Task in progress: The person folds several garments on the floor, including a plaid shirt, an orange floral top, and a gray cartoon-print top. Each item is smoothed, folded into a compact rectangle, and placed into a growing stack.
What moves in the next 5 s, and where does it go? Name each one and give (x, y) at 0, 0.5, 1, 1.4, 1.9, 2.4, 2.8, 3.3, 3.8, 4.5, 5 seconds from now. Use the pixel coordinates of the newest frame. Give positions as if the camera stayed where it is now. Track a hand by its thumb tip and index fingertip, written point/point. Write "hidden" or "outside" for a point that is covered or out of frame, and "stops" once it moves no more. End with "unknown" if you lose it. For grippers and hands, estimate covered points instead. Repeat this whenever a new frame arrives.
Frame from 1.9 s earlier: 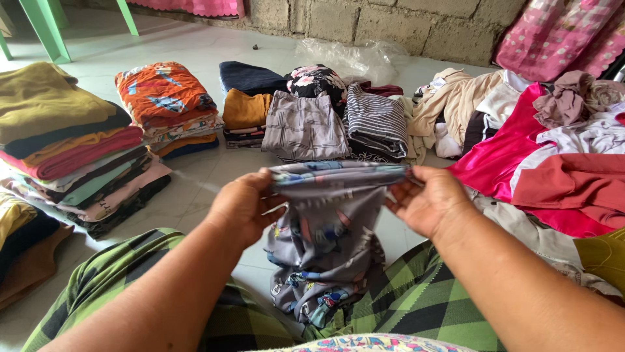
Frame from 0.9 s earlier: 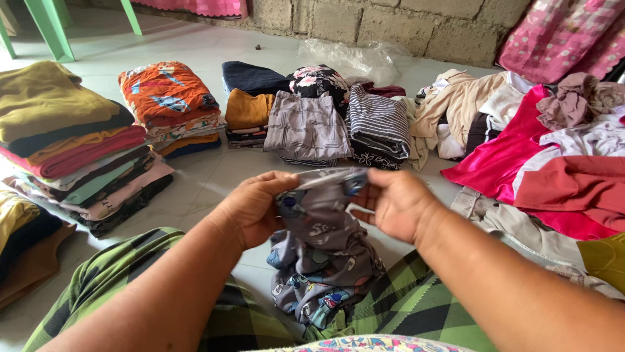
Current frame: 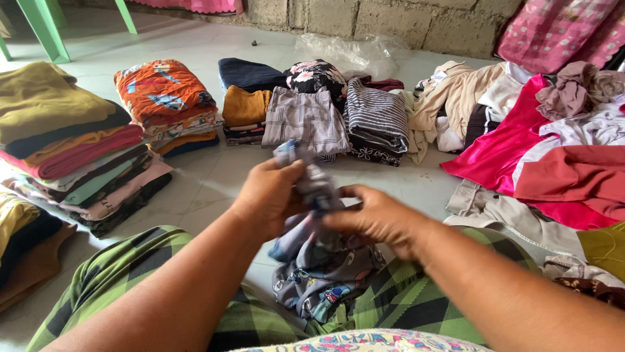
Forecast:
gray Stitch cartoon-print top: (320, 244) (364, 191) (348, 186) (313, 168) (312, 205) (309, 204) (312, 198) (319, 188) (326, 177) (327, 179) (322, 194)
left hand: (301, 164)/(311, 163) (286, 207)/(284, 193) (252, 145)/(268, 151) (185, 171)/(181, 170) (229, 217)/(229, 220) (234, 226)/(227, 222) (230, 192)/(227, 197) (207, 163)/(209, 164) (162, 161)/(155, 168) (189, 119)/(246, 115) (149, 107)/(167, 111)
right hand: (326, 215)/(329, 195) (434, 107)/(390, 109) (474, 94)/(440, 90) (475, 133)/(468, 131) (392, 214)/(386, 206) (401, 253)/(397, 238) (405, 190)/(409, 186) (443, 198)/(441, 194) (476, 148)/(473, 141) (517, 135)/(459, 134) (527, 132)/(506, 133)

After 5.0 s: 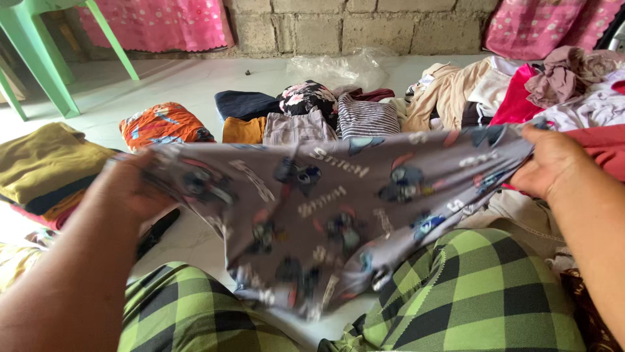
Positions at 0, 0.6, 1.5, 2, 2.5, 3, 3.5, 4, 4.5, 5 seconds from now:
gray Stitch cartoon-print top: (322, 210) (323, 206) (321, 174) (326, 187) (326, 188) (325, 214) (327, 199) (330, 191) (329, 180) (325, 186)
left hand: (149, 148)/(166, 149) (141, 125)/(154, 128) (155, 118)/(165, 122) (165, 128)/(170, 127) (163, 143)/(176, 147) (173, 177)/(179, 180) (150, 143)/(168, 141) (140, 127)/(162, 130) (152, 123)/(160, 121) (148, 130)/(149, 140)
right hand: (523, 122)/(501, 125) (528, 102)/(514, 106) (480, 99)/(474, 100) (480, 108)/(476, 105) (487, 114)/(477, 115) (479, 143)/(466, 147) (506, 116)/(497, 121) (517, 108)/(508, 112) (510, 105)/(502, 102) (509, 114)/(513, 119)

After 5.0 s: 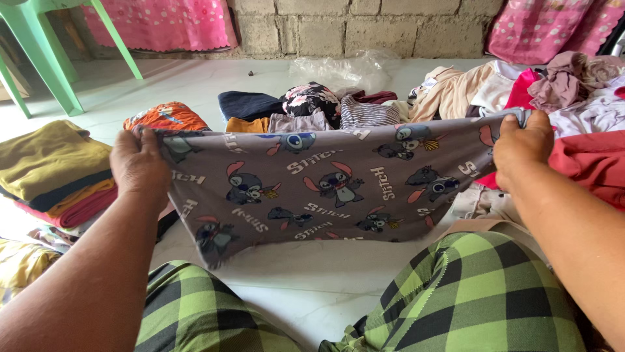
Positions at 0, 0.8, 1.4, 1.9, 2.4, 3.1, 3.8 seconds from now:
gray Stitch cartoon-print top: (327, 186) (319, 156) (329, 229) (331, 228) (322, 230) (338, 224) (298, 224)
left hand: (150, 128)/(152, 139) (130, 92)/(149, 94) (189, 198)/(199, 205) (240, 219)/(219, 219) (305, 223)/(298, 193) (339, 182)/(352, 204) (266, 208)/(267, 209)
right hand: (510, 116)/(514, 120) (495, 71)/(490, 74) (458, 177)/(455, 181) (409, 213)/(418, 217) (401, 222)/(406, 228) (375, 176)/(374, 178) (337, 232)/(350, 219)

